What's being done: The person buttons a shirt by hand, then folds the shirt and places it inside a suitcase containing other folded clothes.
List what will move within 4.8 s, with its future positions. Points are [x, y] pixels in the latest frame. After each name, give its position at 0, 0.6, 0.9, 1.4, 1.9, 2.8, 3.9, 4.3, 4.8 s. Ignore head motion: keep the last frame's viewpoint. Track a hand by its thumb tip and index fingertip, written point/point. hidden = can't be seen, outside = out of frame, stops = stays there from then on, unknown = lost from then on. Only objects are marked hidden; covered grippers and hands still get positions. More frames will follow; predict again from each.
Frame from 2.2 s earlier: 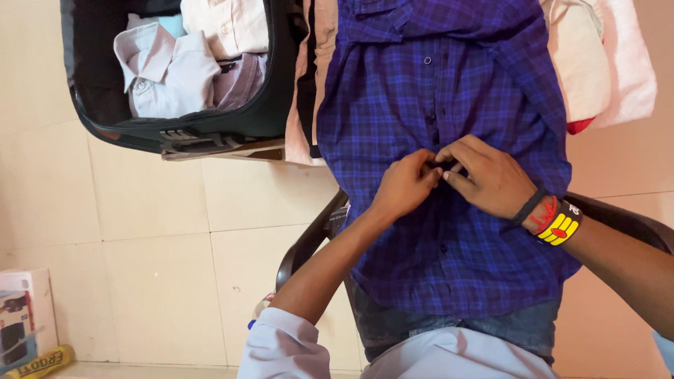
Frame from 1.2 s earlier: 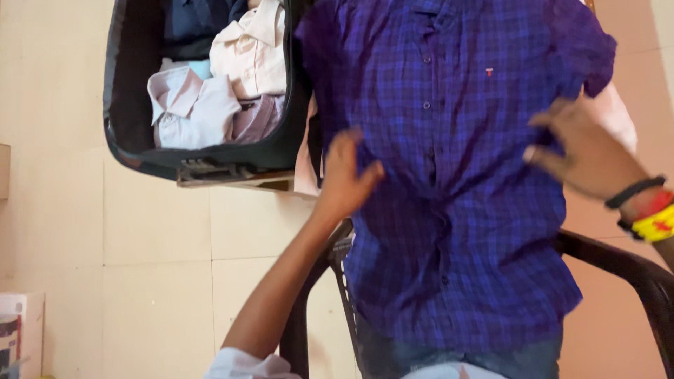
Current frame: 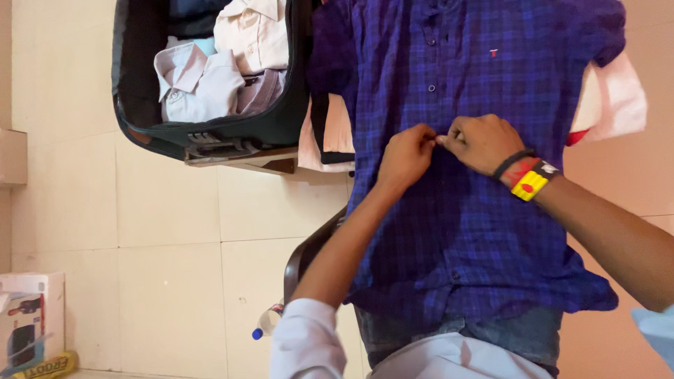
blue-purple plaid shirt: [455, 153] [455, 151] [455, 144] stops
left hand: [431, 139]/[432, 134] [435, 141]/[430, 140] [436, 156]/[433, 159] [434, 153]/[434, 156] [434, 150]/[434, 155] [432, 151]/[433, 145] [433, 154]/[433, 149] [432, 155]/[434, 150] [435, 160]/[433, 152]
right hand: [439, 140]/[455, 141] [445, 139]/[456, 142] [443, 156]/[452, 155] [442, 156]/[453, 151] [444, 157]/[452, 152] [442, 160]/[445, 149] [440, 157]/[447, 146] [443, 157]/[448, 146] [445, 155]/[451, 147]

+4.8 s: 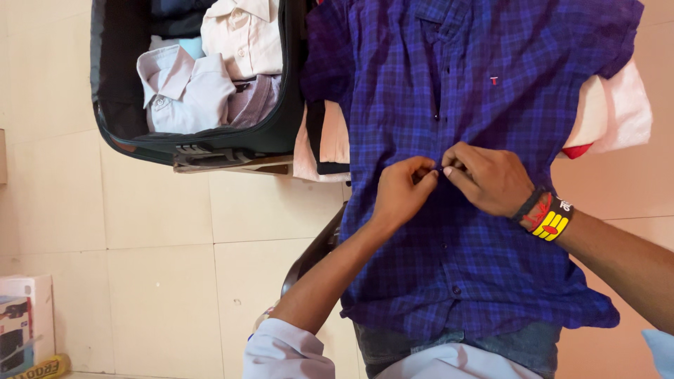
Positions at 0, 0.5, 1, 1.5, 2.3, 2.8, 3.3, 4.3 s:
blue-purple plaid shirt: [456, 153] [456, 160] [453, 168] [451, 162] [449, 158] [449, 159] stops
left hand: [434, 174]/[432, 165] [447, 218]/[450, 208] [425, 160]/[421, 159] [415, 167]/[411, 167] [433, 156]/[437, 155] [432, 154]/[433, 152] [433, 155]/[435, 155] [431, 167]/[432, 156]
right hand: [446, 169]/[451, 161] [457, 160]/[446, 143] [453, 172]/[450, 153] [452, 168]/[465, 158] [455, 158]/[466, 145] [453, 157]/[460, 145] [451, 160]/[454, 147] [452, 170]/[442, 149]

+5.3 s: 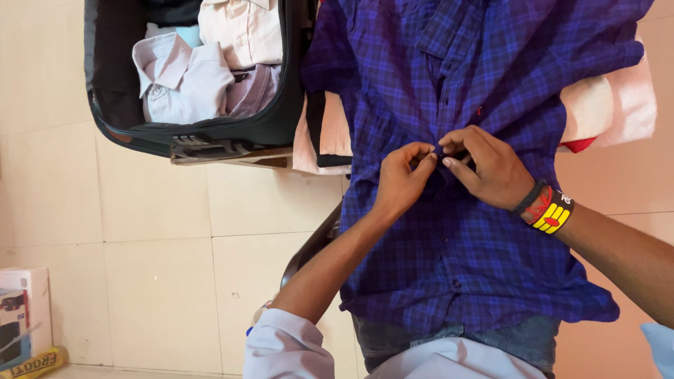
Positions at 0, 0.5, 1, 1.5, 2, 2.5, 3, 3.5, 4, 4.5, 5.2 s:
blue-purple plaid shirt: [453, 156] [452, 155] [455, 157] [449, 172] [449, 175] [454, 173] [455, 170] [454, 170] [456, 173] stops
left hand: [434, 154]/[434, 151] [424, 169]/[406, 165] [414, 198]/[404, 191] [428, 170]/[427, 168] [426, 157]/[416, 156] [433, 163]/[424, 163] [428, 154]/[420, 159] [425, 149]/[420, 153] [427, 146]/[428, 150] [440, 155]/[443, 161] [444, 159]/[448, 162]
right hand: [447, 162]/[446, 142] [453, 173]/[471, 151] [472, 210]/[476, 201] [446, 187]/[446, 177] [452, 170]/[437, 142] [456, 155]/[460, 144] [474, 148]/[476, 150] [462, 153]/[461, 150] [474, 168]/[451, 158] [463, 169]/[456, 165] [462, 164]/[463, 154]

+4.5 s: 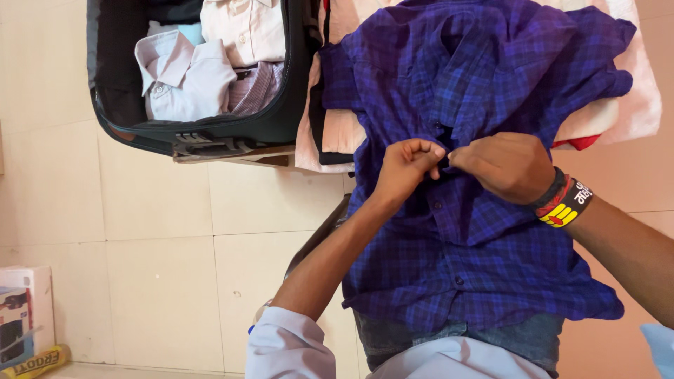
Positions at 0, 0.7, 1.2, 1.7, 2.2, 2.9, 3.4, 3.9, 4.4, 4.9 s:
left hand: [440, 150]/[444, 156] [445, 154]/[448, 157] [449, 156]/[447, 157] [448, 156]/[444, 155] [445, 162]/[445, 151] [441, 160]/[445, 156] [442, 157]/[447, 155] [444, 177]/[440, 169] [428, 150]/[422, 148] [426, 149]/[423, 151]
right hand: [463, 163]/[456, 159] [462, 158]/[463, 148] [460, 159]/[459, 146] [456, 161]/[460, 153] [453, 162]/[455, 151] [455, 157]/[455, 149] [455, 160]/[454, 151] [479, 154]/[453, 139] [477, 155]/[458, 144] [470, 143]/[462, 137]

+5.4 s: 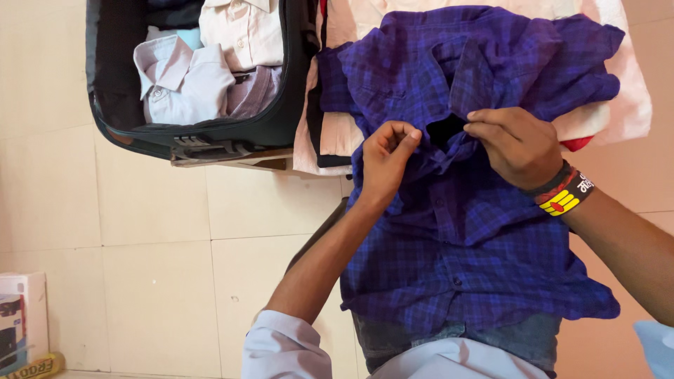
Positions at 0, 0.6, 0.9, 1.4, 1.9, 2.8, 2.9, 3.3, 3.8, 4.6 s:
blue-purple plaid shirt: [461, 174] [460, 176] [457, 176] [458, 180] [459, 182] [458, 183] [458, 183] [458, 185] stops
left hand: [417, 132]/[416, 134] [420, 134]/[420, 135] [423, 136]/[422, 139] [440, 152]/[442, 157] [437, 151]/[442, 162] [436, 155]/[438, 160] [439, 157]/[440, 163] [444, 159]/[440, 156] [439, 156]/[440, 159] [435, 156]/[438, 159]
right hand: [479, 129]/[471, 126] [464, 143]/[445, 134] [464, 142]/[454, 138] [453, 153]/[459, 151] [453, 153]/[451, 145] [450, 155]/[447, 147] [453, 152]/[449, 147] [454, 153]/[452, 149] [452, 157]/[450, 147] [445, 165]/[459, 155]

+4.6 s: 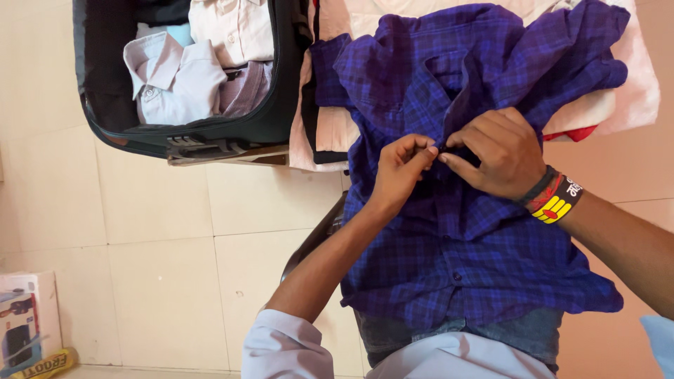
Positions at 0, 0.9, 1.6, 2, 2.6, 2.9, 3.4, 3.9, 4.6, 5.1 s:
left hand: [433, 147]/[436, 150] [456, 169]/[446, 167] [388, 145]/[393, 141] [378, 121]/[398, 121] [375, 123]/[388, 120] [391, 128]/[403, 126] [398, 124]/[385, 119] [370, 131]/[371, 115] [354, 114]/[342, 112] [351, 100]/[343, 97]
right hand: [443, 157]/[457, 147] [476, 124]/[494, 83] [497, 112]/[483, 111] [500, 97]/[482, 106] [495, 91]/[478, 96] [466, 127]/[483, 93] [476, 113]/[485, 102] [479, 114]/[489, 96] [529, 96]/[522, 77] [559, 82]/[580, 77]

